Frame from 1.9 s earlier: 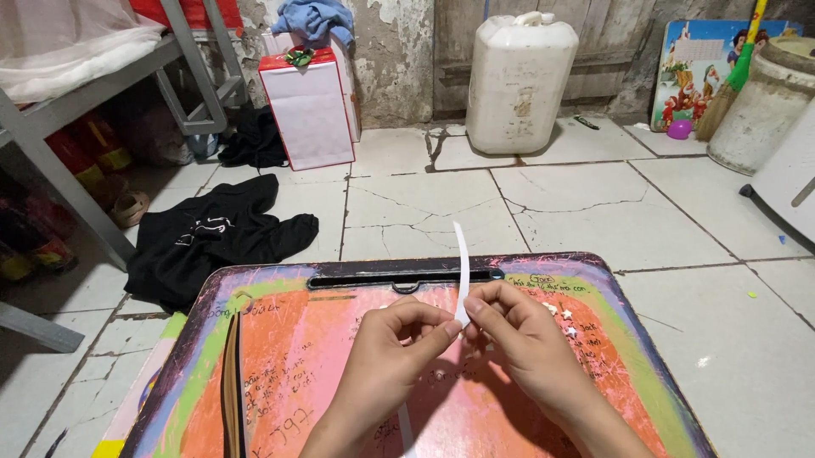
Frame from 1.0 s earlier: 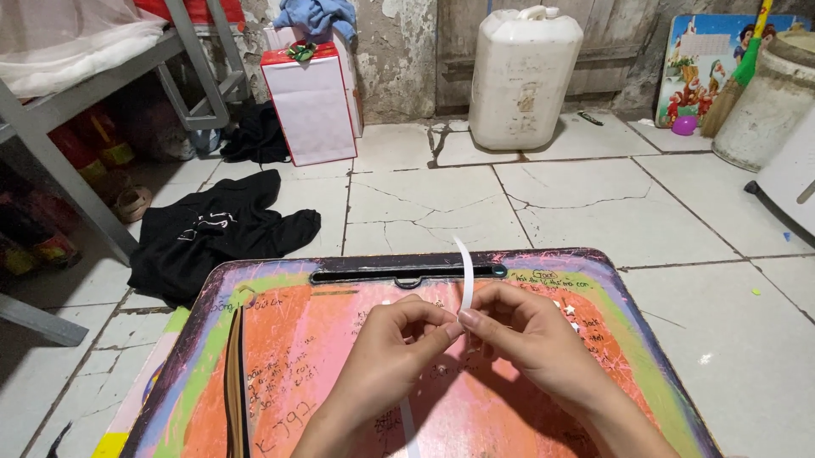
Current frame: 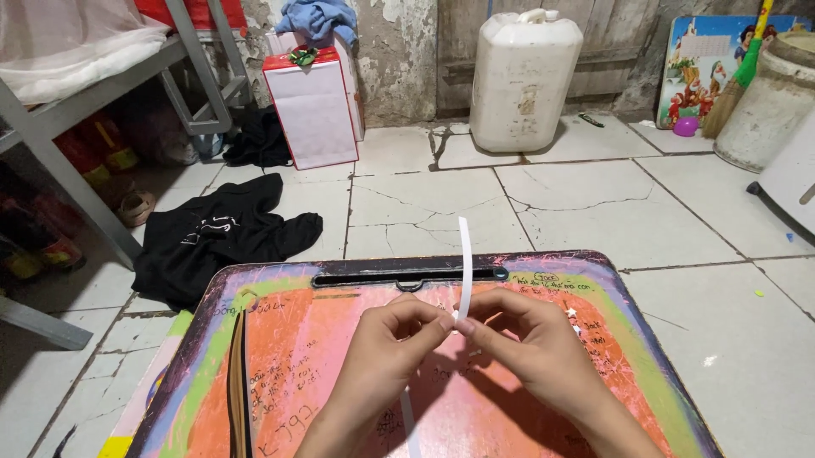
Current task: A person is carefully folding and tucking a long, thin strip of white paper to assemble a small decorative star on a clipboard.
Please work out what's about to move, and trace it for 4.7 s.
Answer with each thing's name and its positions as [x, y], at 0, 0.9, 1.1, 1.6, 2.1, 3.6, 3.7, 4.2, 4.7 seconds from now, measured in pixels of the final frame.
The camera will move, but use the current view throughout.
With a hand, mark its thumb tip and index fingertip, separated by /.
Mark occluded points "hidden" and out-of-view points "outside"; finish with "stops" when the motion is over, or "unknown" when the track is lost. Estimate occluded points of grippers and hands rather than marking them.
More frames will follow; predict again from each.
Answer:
left hand: [454, 319]/[457, 330] [466, 326]/[461, 336] [464, 325]/[458, 336] [463, 323]/[457, 335] [447, 301]/[454, 331] [459, 321]/[454, 328] stops
right hand: [459, 326]/[456, 323] [464, 313]/[457, 332] [467, 308]/[462, 330] [462, 312]/[461, 328] [459, 318]/[451, 320] [465, 315]/[457, 319] [466, 314]/[457, 318] [465, 308]/[463, 320] [463, 320]/[465, 331]

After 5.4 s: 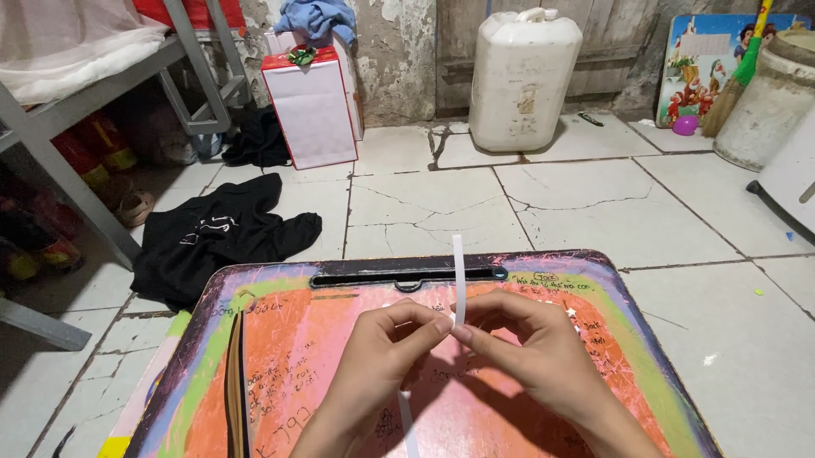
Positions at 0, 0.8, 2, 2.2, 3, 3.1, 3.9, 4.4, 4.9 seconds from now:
white paper strip folded into a star: [461, 288] [465, 289] [464, 292] [464, 290] [448, 293] [454, 290] [468, 301] stops
left hand: [450, 320]/[451, 334] [463, 328]/[458, 336] [463, 325]/[455, 338] [460, 325]/[455, 336] [439, 306]/[446, 333] [447, 309]/[440, 332] [447, 309]/[453, 339] [452, 320]/[453, 332] [466, 327]/[461, 338]
right hand: [456, 334]/[447, 318] [464, 316]/[464, 327] [460, 314]/[460, 326] [461, 314]/[459, 327] [452, 326]/[447, 318] [455, 325]/[460, 316] [456, 323]/[448, 325] [457, 331]/[455, 324] [467, 316]/[464, 331]

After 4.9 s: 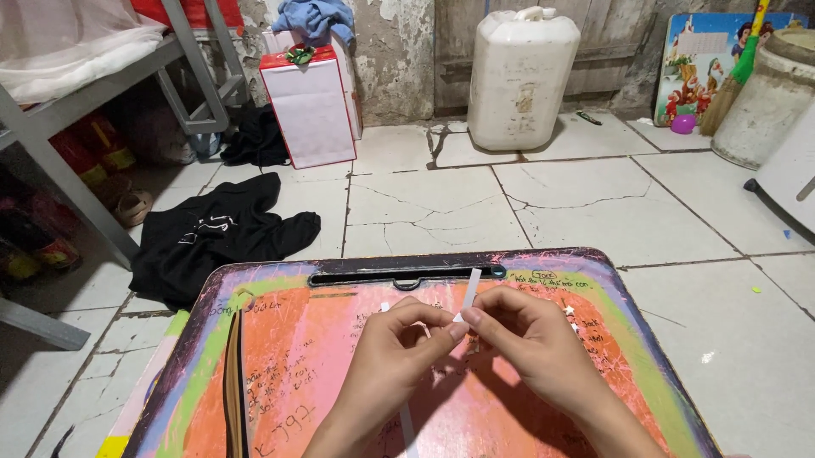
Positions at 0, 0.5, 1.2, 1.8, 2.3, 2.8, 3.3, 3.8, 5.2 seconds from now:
white paper strip folded into a star: [469, 300] [463, 302] [458, 301] [455, 300] [464, 306] [458, 314] stops
left hand: [465, 325]/[460, 335] [464, 326]/[464, 337] [447, 306]/[456, 331] [429, 288]/[451, 325] [463, 327]/[464, 333] [452, 311]/[444, 343] [455, 323]/[458, 331] [462, 324]/[460, 332] [459, 315]/[460, 325]
right hand: [465, 313]/[463, 328] [464, 312]/[464, 326] [457, 316]/[452, 325] [458, 326]/[457, 314] [464, 323]/[469, 327] [455, 327]/[450, 330] [464, 322]/[463, 322] [476, 305]/[466, 327] [465, 312]/[463, 327]

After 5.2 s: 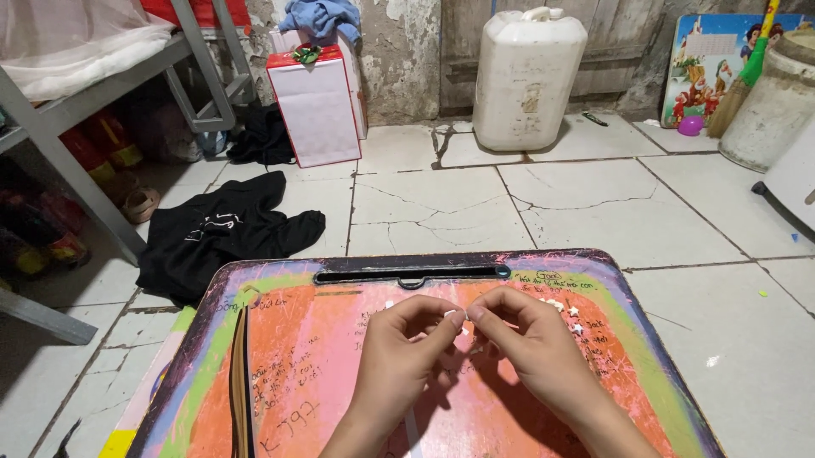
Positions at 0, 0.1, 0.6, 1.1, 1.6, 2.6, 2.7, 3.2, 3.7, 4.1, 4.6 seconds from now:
left hand: [464, 314]/[464, 323] [464, 313]/[466, 319] [458, 315]/[465, 306] [453, 315]/[464, 299] [458, 314]/[458, 307] [454, 324]/[458, 333] [457, 323]/[461, 332] [463, 321]/[464, 322] [467, 324]/[466, 326] [461, 317]/[464, 322] [465, 316]/[470, 317]
right hand: [469, 310]/[467, 325] [471, 310]/[467, 324] [465, 309]/[473, 330] [466, 310]/[461, 320] [468, 307]/[468, 319] [471, 327]/[455, 320] [469, 323]/[457, 321] [470, 310]/[464, 310] [470, 306]/[463, 311] [473, 309]/[460, 306] [475, 307]/[466, 301]

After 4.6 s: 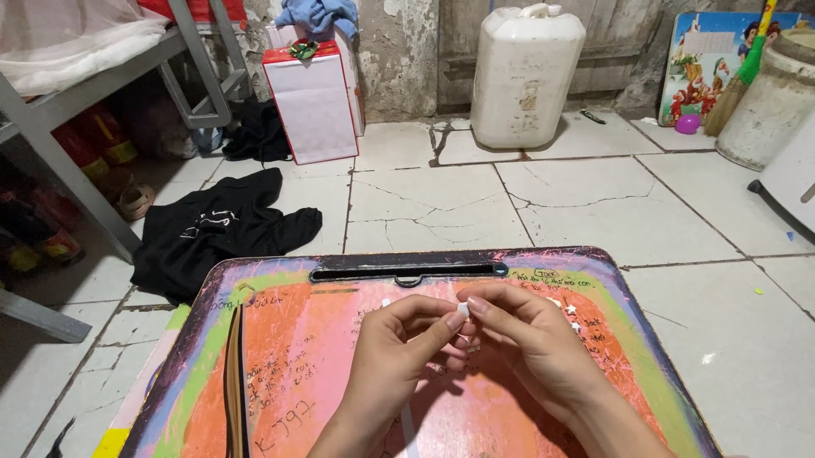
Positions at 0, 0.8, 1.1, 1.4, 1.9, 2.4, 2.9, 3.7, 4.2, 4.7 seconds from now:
white paper strip folded into a star: [462, 309] [461, 309] [461, 309] [462, 306] [461, 308] [451, 302] stops
left hand: [462, 315]/[468, 316] [464, 316]/[467, 321] [462, 312]/[465, 321] [456, 308]/[462, 306] [460, 312]/[466, 310] [440, 303]/[448, 291] [435, 298]/[443, 296] [437, 298]/[446, 299] [437, 301]/[446, 304] [436, 296]/[446, 292]
right hand: [472, 305]/[463, 299] [471, 304]/[465, 316] [469, 305]/[463, 315] [470, 301]/[468, 311] [467, 301]/[463, 311] [467, 311]/[452, 301] [463, 316]/[450, 302] [461, 314]/[453, 306] [460, 317]/[451, 307] [454, 317]/[446, 296]

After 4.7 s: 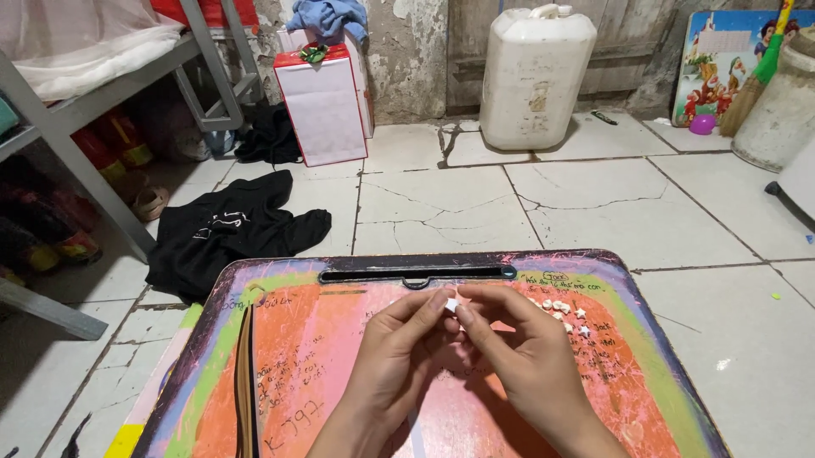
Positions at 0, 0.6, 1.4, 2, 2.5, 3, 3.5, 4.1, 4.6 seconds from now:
left hand: [444, 298]/[454, 294] [442, 299]/[453, 295] [444, 301]/[457, 294] [447, 299]/[445, 297] [455, 315]/[457, 308] [452, 315]/[457, 312] [451, 319]/[454, 319] [452, 320]/[457, 325] [452, 322]/[459, 324]
right hand: [461, 319]/[453, 298] [465, 317]/[452, 303] [464, 319]/[455, 310] [464, 320]/[451, 306] [470, 316]/[463, 303] [470, 319]/[460, 309] [472, 322]/[468, 319] [472, 325]/[466, 326] [478, 314]/[465, 306]

